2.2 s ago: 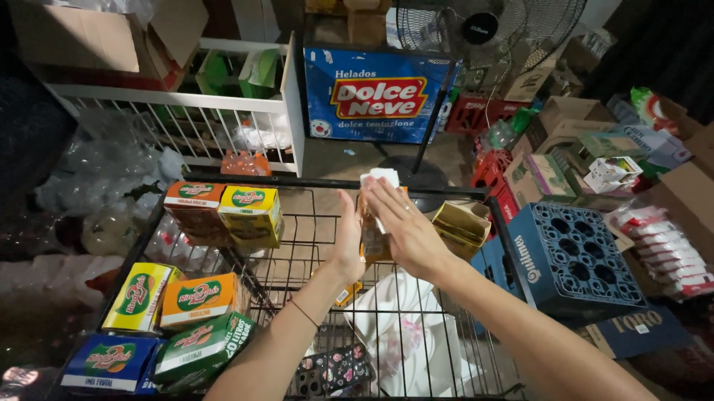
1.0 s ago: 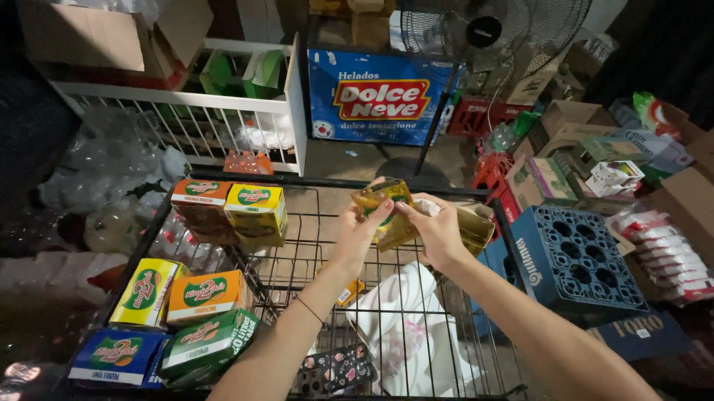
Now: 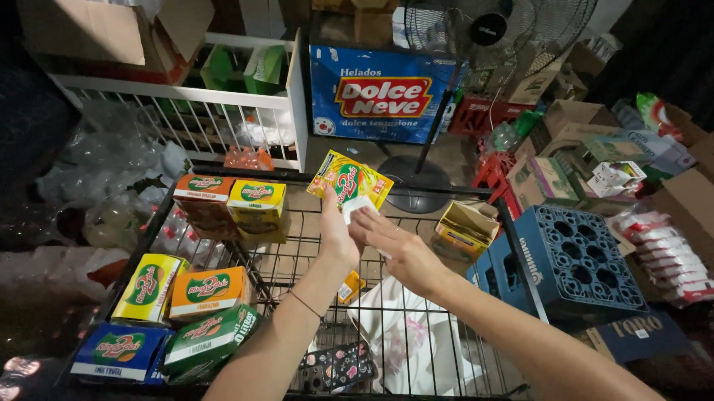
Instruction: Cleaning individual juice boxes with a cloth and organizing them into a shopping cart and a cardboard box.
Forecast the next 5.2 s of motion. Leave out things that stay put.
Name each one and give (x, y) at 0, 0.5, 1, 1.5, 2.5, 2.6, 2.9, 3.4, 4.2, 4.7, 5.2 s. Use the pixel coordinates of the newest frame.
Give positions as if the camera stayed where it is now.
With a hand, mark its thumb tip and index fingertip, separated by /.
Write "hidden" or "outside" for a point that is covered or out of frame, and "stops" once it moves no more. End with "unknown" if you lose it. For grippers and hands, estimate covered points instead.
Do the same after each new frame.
white wiping cloth: (359, 209) (366, 197) (385, 182) (375, 189) (386, 177) (397, 171) (403, 166) (397, 174) (386, 187) (394, 190) (391, 189)
yellow juice sachet: (350, 184) (356, 183) (361, 187) (373, 182) (388, 224) (390, 220) (391, 210) (401, 219) (414, 200) (465, 201) hidden
yellow juice box: (464, 234) (464, 234) (464, 234) (464, 234) (464, 234) (464, 234) (464, 234) (464, 234) (464, 234) (464, 234) (447, 245)
left hand: (333, 189)/(351, 188) (332, 183)/(360, 182) (340, 180)/(375, 179) (340, 178)/(379, 178) (349, 182)/(397, 180) (378, 189)/(401, 184) (400, 206)/(391, 195) (397, 194)/(392, 201) (411, 205)/(400, 203) (392, 195)/(388, 184) (382, 196)/(391, 185)
right hand: (395, 252)/(350, 229) (389, 230)/(359, 214) (403, 216)/(375, 191) (396, 222)/(370, 198) (380, 218)/(375, 184) (391, 212)/(388, 176) (413, 193)/(406, 168) (429, 188)/(412, 188) (420, 209)/(429, 171) (478, 198)/(473, 188) (447, 207)/(458, 237)

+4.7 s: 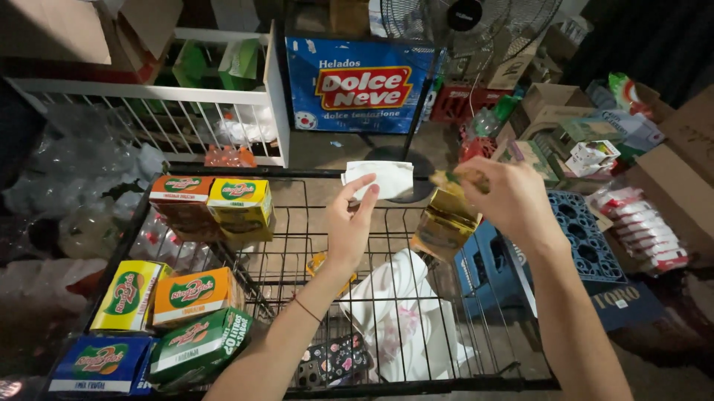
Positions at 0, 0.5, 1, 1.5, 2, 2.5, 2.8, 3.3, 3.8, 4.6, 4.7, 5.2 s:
white wiping cloth: (379, 179) (376, 179) (375, 178) (367, 178) (377, 183) (366, 172) (368, 181) (373, 185) (397, 234) (411, 265) (413, 262) (421, 250)
yellow juice box: (446, 225) (438, 231) (438, 231) (433, 229) (400, 241) (401, 239) (395, 244) (390, 246) (390, 188) (284, 210) (279, 210) (288, 205)
left hand: (378, 184)/(373, 173) (367, 186)/(376, 174) (361, 182)/(369, 173) (362, 189)/(363, 177) (387, 215)/(374, 183) (369, 194)/(364, 173) (367, 193)/(366, 177) (368, 197)/(368, 186) (389, 217)/(393, 214) (414, 266)/(406, 258) (420, 264)/(415, 258) (420, 267)/(412, 259)
right hand: (463, 183)/(457, 173) (433, 194)/(446, 223) (421, 187)/(457, 214) (438, 202)/(441, 210) (414, 200)/(422, 197) (411, 218)/(405, 187) (406, 249)/(400, 229) (412, 254)/(392, 234) (421, 196)/(431, 176) (293, 216)/(296, 197) (280, 221)/(282, 199) (241, 306)/(211, 292)

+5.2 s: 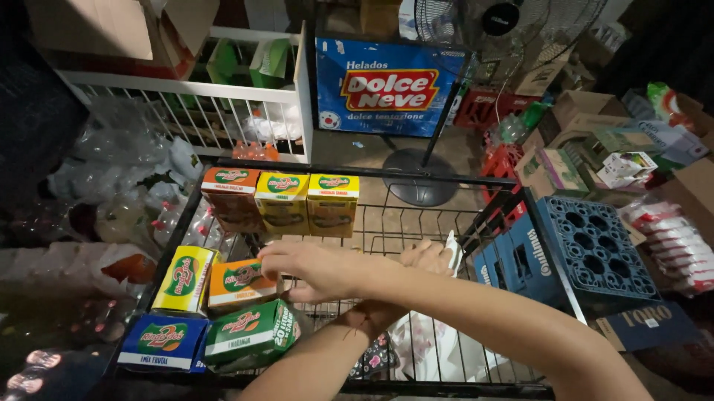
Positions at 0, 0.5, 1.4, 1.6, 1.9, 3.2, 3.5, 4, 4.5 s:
white wiping cloth: (453, 252) (453, 241) hidden hidden hidden (435, 322) (439, 310) stops
orange juice box: (243, 282) (295, 228) (465, 227) (465, 226) (458, 221) (485, 227) (487, 227) (482, 228) (515, 213)
left hand: (451, 268)/(442, 260) (440, 270)/(442, 265) (446, 260)/(439, 262) (448, 262)/(439, 264) (440, 262)/(436, 264) (430, 316)/(421, 313) (445, 308)/(464, 297) (449, 276)/(446, 270) (432, 198)/(442, 200)
right hand: (286, 294)/(259, 278) (326, 247)/(325, 230) (473, 245)/(464, 235) (470, 246)/(468, 208) (459, 230)/(497, 194) (475, 218)/(496, 185) (492, 204)/(492, 201) (492, 206)/(488, 191) (480, 179)/(467, 177)

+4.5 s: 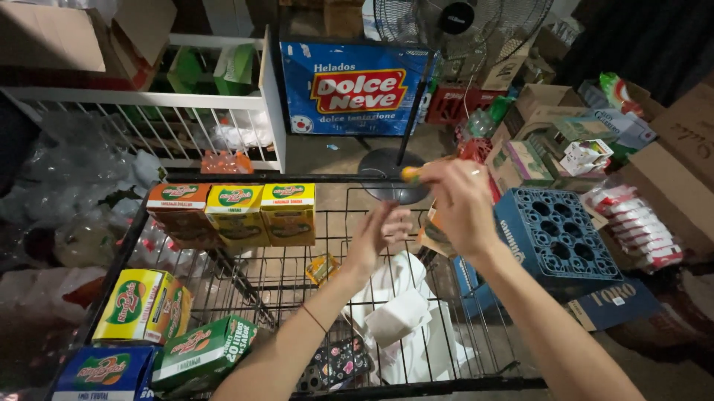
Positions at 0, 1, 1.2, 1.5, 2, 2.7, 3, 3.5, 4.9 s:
orange juice box: (435, 232) (435, 232) (435, 232) (435, 232) (435, 232) (446, 223) (444, 226) (443, 225) (453, 231)
orange-yellow juice sachet: (412, 175) (375, 197) (385, 204) (394, 201) (388, 190) (373, 221) (361, 239) (360, 243) (339, 239)
left hand: (386, 203)/(401, 203) (376, 211)/(351, 171) (381, 212)/(393, 190) (384, 211)/(383, 204) (358, 182)/(353, 184) (357, 232)/(361, 210) (349, 248)/(338, 213) (345, 245)/(343, 227) (391, 202)/(387, 187)
right hand: (434, 181)/(420, 181) (391, 203)/(394, 199) (397, 199)/(395, 199) (384, 208)/(392, 181) (400, 196)/(410, 187) (442, 190)/(445, 185) (443, 204)/(445, 204) (457, 188)/(456, 205) (406, 187)/(398, 184)

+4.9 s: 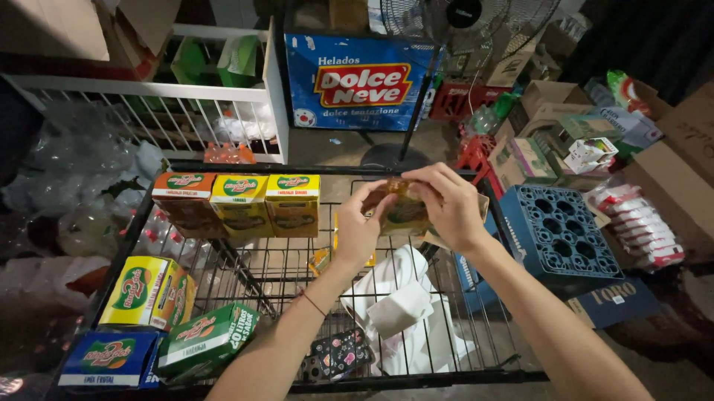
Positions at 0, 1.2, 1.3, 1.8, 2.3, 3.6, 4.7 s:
orange juice box: (457, 226) (448, 220) (448, 219) (446, 220) (446, 221) (436, 228) (446, 221)
orange-yellow juice sachet: (404, 208) (390, 223) (392, 234) (393, 236) (394, 237) (390, 242) (390, 242)
orange-yellow juice sachet: hidden hidden hidden hidden hidden (415, 187) (360, 227)
left hand: (396, 196)/(392, 181) (370, 239)/(386, 208) (371, 246)/(387, 219) (364, 253)/(376, 223) (377, 268)/(381, 240) (410, 203)/(393, 192) (359, 247)/(348, 220)
right hand: (411, 181)/(403, 178) (453, 186)/(453, 185) (451, 194)/(452, 195) (452, 202)/(452, 206) (461, 206)/(453, 204) (439, 167)/(439, 143) (445, 202)/(446, 218)

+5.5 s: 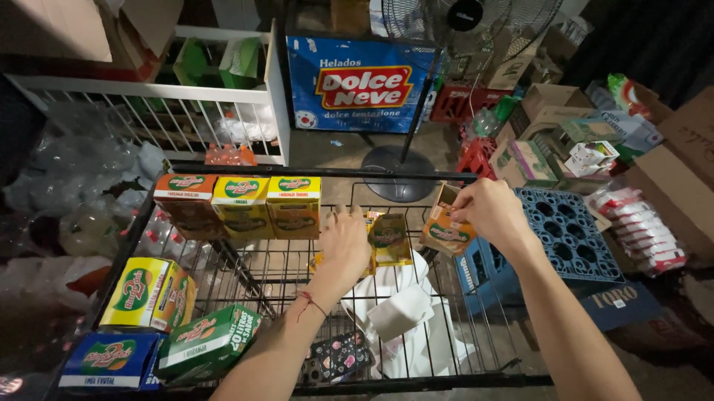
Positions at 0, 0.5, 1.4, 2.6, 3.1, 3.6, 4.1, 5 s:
orange juice box: (447, 226) (440, 235) (440, 235) (440, 218) (442, 223) (447, 216) (445, 220) (454, 213)
orange-yellow juice sachet: (364, 234) hidden hidden (343, 239) stops
orange-yellow juice sachet: (445, 213) (456, 203) (403, 207) (396, 242) (402, 254) (404, 256) (406, 258) (392, 259)
orange-yellow juice sachet: hidden hidden hidden hidden hidden hidden (449, 185) (405, 209)
left hand: (361, 250)/(356, 211) (360, 238)/(366, 207) (374, 210)/(376, 209) (370, 255)/(382, 229) (392, 249)/(409, 228) (417, 256)/(415, 235) (418, 252)/(415, 231) (385, 210)/(398, 192)
right hand: (454, 218)/(454, 215) (460, 185)/(461, 185) (428, 183)/(424, 166) (435, 229)/(441, 220) (451, 242)/(454, 246) (446, 224)/(451, 233) (451, 192)/(453, 203) (420, 184)/(408, 178)

